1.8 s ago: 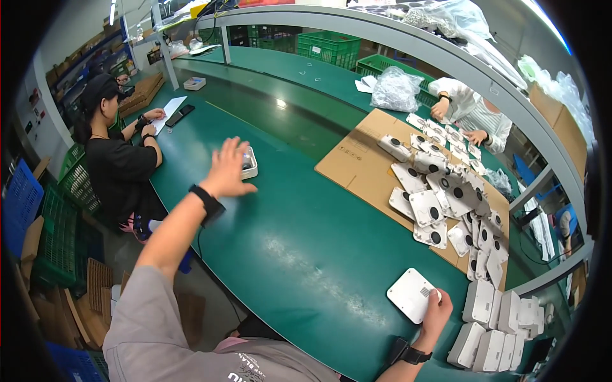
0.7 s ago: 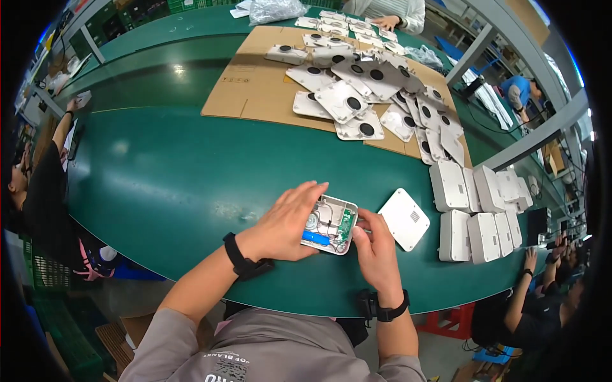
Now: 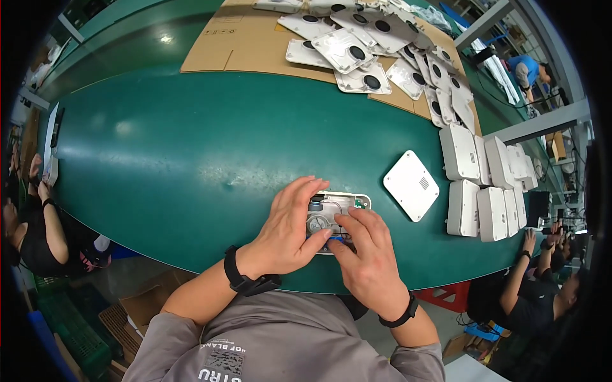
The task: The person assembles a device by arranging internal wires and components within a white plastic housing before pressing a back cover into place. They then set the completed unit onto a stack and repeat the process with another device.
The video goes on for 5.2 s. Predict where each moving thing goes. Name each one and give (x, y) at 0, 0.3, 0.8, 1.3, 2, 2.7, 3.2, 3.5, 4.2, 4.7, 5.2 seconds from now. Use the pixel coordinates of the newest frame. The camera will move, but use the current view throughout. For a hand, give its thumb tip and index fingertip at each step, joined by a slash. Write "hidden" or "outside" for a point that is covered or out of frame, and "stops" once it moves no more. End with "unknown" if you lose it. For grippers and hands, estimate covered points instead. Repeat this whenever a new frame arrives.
white device housing with electronics: (335, 220) (335, 218) (334, 217) (335, 215) (342, 221) (337, 220) (336, 220) (336, 221) (332, 219) (336, 220) (339, 234)
left hand: (322, 234)/(322, 181) (322, 231)/(326, 188) (322, 233)/(315, 197) (320, 233)/(319, 195) (322, 231)/(338, 216) (326, 231)/(337, 212) (328, 229)/(335, 210) unknown
right hand: (339, 254)/(337, 242) (344, 242)/(341, 229) (340, 233)/(344, 220) (339, 229)/(341, 219) (359, 254)/(359, 236) (366, 245)/(361, 239) (355, 240)/(349, 231) (355, 236)/(350, 228) (356, 218)/(356, 211) (390, 217)/(396, 207) (421, 200)/(443, 193)

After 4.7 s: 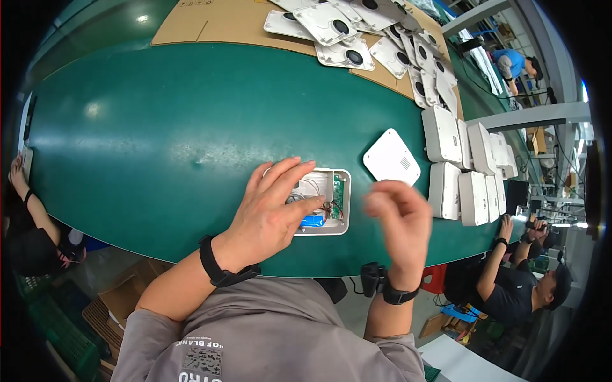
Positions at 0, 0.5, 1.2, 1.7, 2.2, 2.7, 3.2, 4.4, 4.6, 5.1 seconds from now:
white back cover: (391, 159) (391, 167) (340, 238) (315, 221) (315, 211) (323, 214) (315, 223) (477, 229) stops
white device housing with electronics: (314, 201) (316, 216) (312, 198) (312, 192) (311, 187) (322, 210) (316, 219) (470, 229) stops
left hand: (298, 212)/(316, 200) (301, 227)/(320, 194) (284, 243)/(282, 225) (273, 217)/(266, 228) (276, 212)/(262, 224) (299, 218)/(303, 193) (302, 268)/(320, 213) (310, 236)/(321, 200) (330, 235)/(338, 201) (423, 201)/(407, 199)
right hand: (370, 198)/(377, 187) (400, 181)/(423, 175) (379, 244)/(393, 213) (352, 221)/(357, 209) (348, 215)/(354, 201) (340, 207)/(351, 191) (319, 218)/(330, 222) (478, 240)/(464, 239) (479, 249)/(466, 242) (474, 240)/(460, 241)

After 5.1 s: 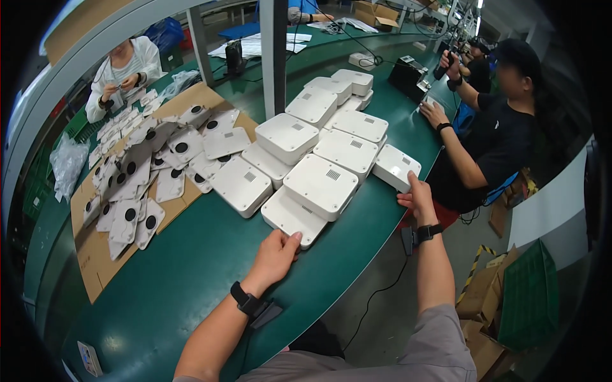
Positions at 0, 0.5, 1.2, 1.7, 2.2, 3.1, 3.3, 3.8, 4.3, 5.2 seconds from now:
white back cover: (399, 164) (404, 159) (407, 158) (411, 143) (420, 142) hidden hidden hidden hidden hidden
white device housing with electronics: (395, 171) (400, 166) (402, 166) (410, 148) (419, 145) hidden hidden hidden hidden hidden
white device housing with electronics: (89, 358) (89, 358) (89, 358) (89, 358) (89, 358) (112, 352) (132, 359) (129, 353) (139, 358) (133, 350)
assembled white device: (292, 218) (324, 189) (346, 161) (341, 164) stops
assembled white device: (321, 185) (349, 158) (368, 134) (362, 137) stops
pile of white back covers: (153, 172) (153, 172) (153, 172) (153, 172) (153, 172) (150, 178) (160, 175) (170, 202) (187, 216) (152, 230)
left hand: (297, 234)/(290, 243) (329, 212)/(317, 224) (347, 192)/(333, 190) (291, 274)/(285, 260) (241, 305)/(232, 293) (131, 365)/(95, 355) (151, 369)/(112, 360) (149, 356)/(114, 355) (160, 367)/(120, 363) (157, 353)/(120, 356)
right hand: (411, 170)/(405, 182) (416, 168)/(409, 178) (418, 169)/(410, 179) (424, 149)/(417, 158) (413, 175)/(415, 175) (131, 167)/(138, 143) (127, 164)/(132, 138) (143, 201)/(142, 178) (184, 135)/(208, 120) (167, 238)/(160, 206)

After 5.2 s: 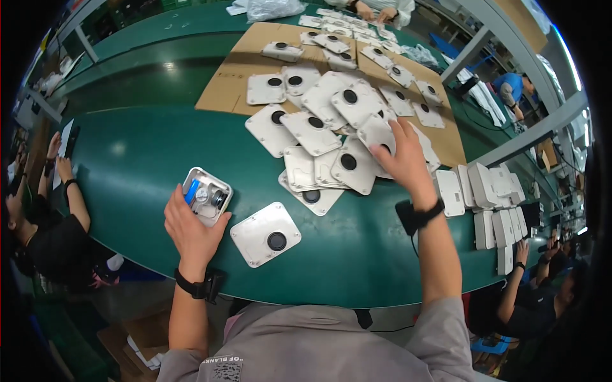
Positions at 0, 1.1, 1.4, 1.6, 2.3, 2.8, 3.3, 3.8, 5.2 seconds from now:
white device housing with electronics: (206, 196) (226, 228) (226, 228) (226, 228) (226, 228) (286, 242) (336, 259) (336, 259) (342, 262)
white back cover: (265, 234) (265, 234) (265, 234) (265, 234) (347, 247) (395, 225) stops
white back cover: (378, 137) (378, 155) stops
pile of white back covers: (335, 129) (340, 140) stops
brown cardboard sheet: (330, 86) (330, 86) (343, 91) (346, 93) (336, 121) stops
left hand: (222, 218)/(178, 187) (200, 110)/(182, 95) (213, 109)/(199, 98) (208, 112)/(200, 101) (188, 221)/(186, 204) (266, 268)/(252, 224) (329, 284)/(330, 223) (331, 275)/(332, 228) (327, 267)/(343, 256)
right hand: (369, 156)/(382, 130) (380, 232)/(386, 218) (380, 236)/(388, 222) (379, 236)/(387, 222) (349, 280)/(358, 248) (334, 256)/(342, 228) (348, 268)/(359, 243) (344, 279)/(346, 274) (353, 277)/(357, 271)

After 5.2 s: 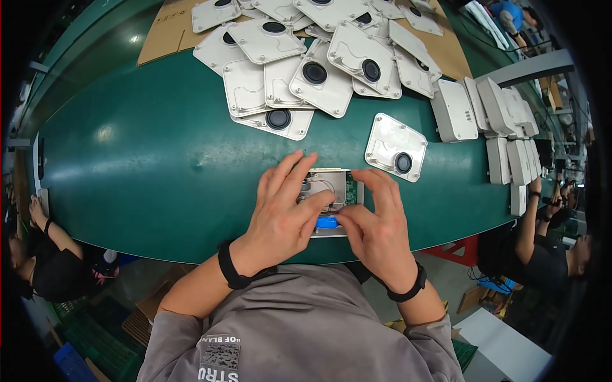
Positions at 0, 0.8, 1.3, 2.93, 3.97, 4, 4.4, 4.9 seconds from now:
white back cover: (396, 147) (396, 147) (396, 147) (396, 147) (395, 144) (397, 146) (418, 250) (331, 240)
left hand: (312, 209)/(328, 193) (313, 210)/(329, 200) (315, 209)/(331, 200) (315, 211)/(330, 198) (313, 209)/(325, 175) (313, 209)/(322, 173) (318, 238)/(309, 185) (290, 249)/(284, 247)
right hand: (345, 218)/(349, 211) (365, 225)/(357, 204) (367, 235)/(365, 222) (339, 244)/(343, 212) (401, 177)/(401, 164) (401, 179)/(401, 166) (446, 242)/(436, 239) (372, 231)/(366, 224)

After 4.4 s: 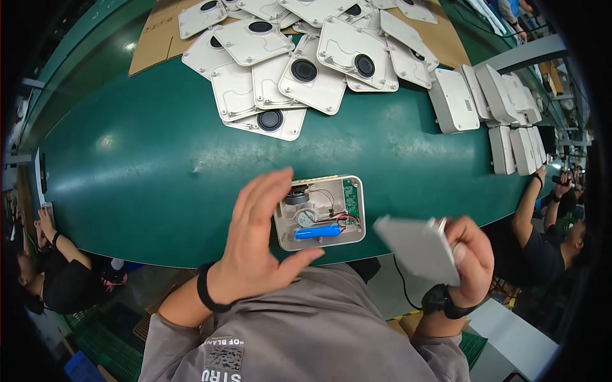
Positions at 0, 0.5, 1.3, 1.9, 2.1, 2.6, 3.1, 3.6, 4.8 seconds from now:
white device housing with electronics: (320, 212) (320, 212) (319, 195) (321, 210) (323, 213) (318, 215) (447, 187) (483, 158) (486, 149)
white back cover: (419, 249) (324, 235) (307, 199) (314, 197) (322, 202) (319, 210) (454, 186) (489, 158) (492, 149)
white device housing with electronics: hidden hidden hidden (89, 125) (89, 125) (89, 125) (89, 125) (117, 144) (297, 202)
white back cover: (352, 53) (352, 53) (352, 53) (352, 53) (352, 53) (352, 53) (352, 53) (352, 53) (391, 149)
left hand: (315, 240)/(301, 187) (287, 252)/(281, 250) (281, 215)/(278, 228) (297, 209)/(288, 190) (325, 250)/(330, 203) (322, 263)/(328, 202) (101, 145)/(69, 127) (127, 167)/(90, 158) (303, 240)/(282, 163)
right hand: (448, 240)/(438, 237) (370, 231)/(365, 224) (358, 199)/(364, 188) (352, 191)/(361, 177) (352, 191)/(361, 182) (336, 207)/(351, 211) (470, 196)/(449, 204) (498, 180)/(478, 180) (383, 184)/(389, 168)

